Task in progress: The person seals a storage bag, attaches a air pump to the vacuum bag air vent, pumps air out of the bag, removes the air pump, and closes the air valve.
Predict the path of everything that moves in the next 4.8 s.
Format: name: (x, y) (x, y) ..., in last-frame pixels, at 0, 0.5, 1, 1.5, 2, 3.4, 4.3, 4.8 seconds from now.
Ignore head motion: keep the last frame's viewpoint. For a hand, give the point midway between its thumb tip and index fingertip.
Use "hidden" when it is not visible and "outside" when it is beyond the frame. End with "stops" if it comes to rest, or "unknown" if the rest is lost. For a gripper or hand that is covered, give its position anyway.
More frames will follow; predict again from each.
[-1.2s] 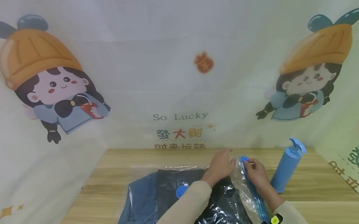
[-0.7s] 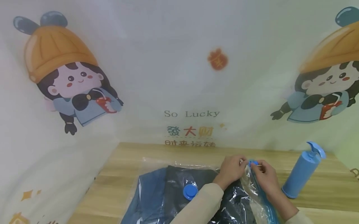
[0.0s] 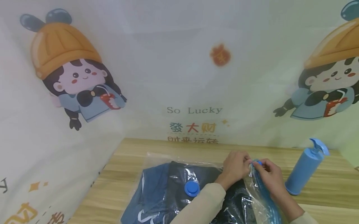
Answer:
clear vacuum storage bag with clothes: (198, 196) (198, 196) (197, 196) (192, 196) (192, 196) (192, 197) (191, 196) (187, 195)
small blue zipper slider clip: (258, 163) (258, 164) (253, 167) (252, 171) (252, 172) (260, 194) (261, 207) (253, 206)
left hand: (242, 157) (242, 158) (240, 159) (238, 155) (243, 159) (239, 151) (238, 150) (234, 148)
right hand: (245, 160) (246, 161) (244, 162) (242, 168) (244, 168) (253, 188) (256, 198) (249, 199)

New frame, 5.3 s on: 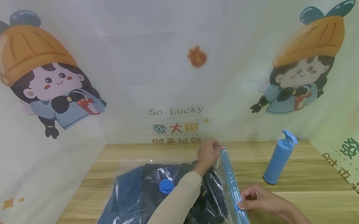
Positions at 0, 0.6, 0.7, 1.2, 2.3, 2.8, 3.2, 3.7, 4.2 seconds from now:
left hand: (215, 144) (213, 143) (213, 143) (216, 146) (165, 186) (167, 183) stops
right hand: (235, 199) (235, 221) (235, 223) (225, 191) (224, 183) (177, 180) (165, 175) stops

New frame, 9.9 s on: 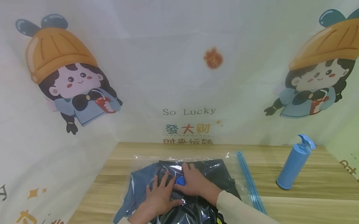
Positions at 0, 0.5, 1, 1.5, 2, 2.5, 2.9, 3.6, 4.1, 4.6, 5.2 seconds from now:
round blue valve cap: (181, 180) (180, 181) (187, 180) (228, 165) (255, 172) stops
blue hand air pump: (294, 163) (294, 163) (294, 163) (294, 163) (294, 163) (294, 163) (294, 163) (294, 163) (294, 162) (256, 140) (186, 157)
right hand: (173, 173) (176, 174) (181, 177) (217, 164) (242, 167) (243, 166) (244, 168) (272, 191) (281, 152) (245, 133) (180, 144)

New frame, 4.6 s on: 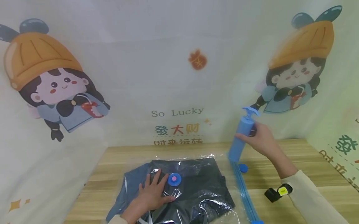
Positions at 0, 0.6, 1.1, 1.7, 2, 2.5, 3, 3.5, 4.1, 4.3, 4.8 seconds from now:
blue hand air pump: (242, 136) (176, 157) (173, 161) (174, 163) (175, 162) (176, 161) (169, 163) (172, 163) stops
right hand: (232, 131) (170, 144) (165, 150) (166, 153) (167, 152) (169, 151) (162, 154) (164, 153) (162, 147) stops

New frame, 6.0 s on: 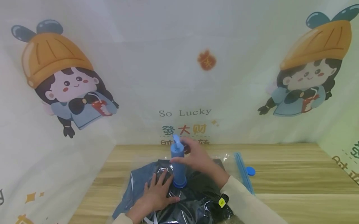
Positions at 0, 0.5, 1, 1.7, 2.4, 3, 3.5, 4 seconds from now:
left hand: (172, 181) (172, 181) (175, 160) (177, 156) stops
right hand: (168, 150) (164, 152) (165, 151) (164, 139) (163, 129) (159, 109) (164, 131) (167, 137)

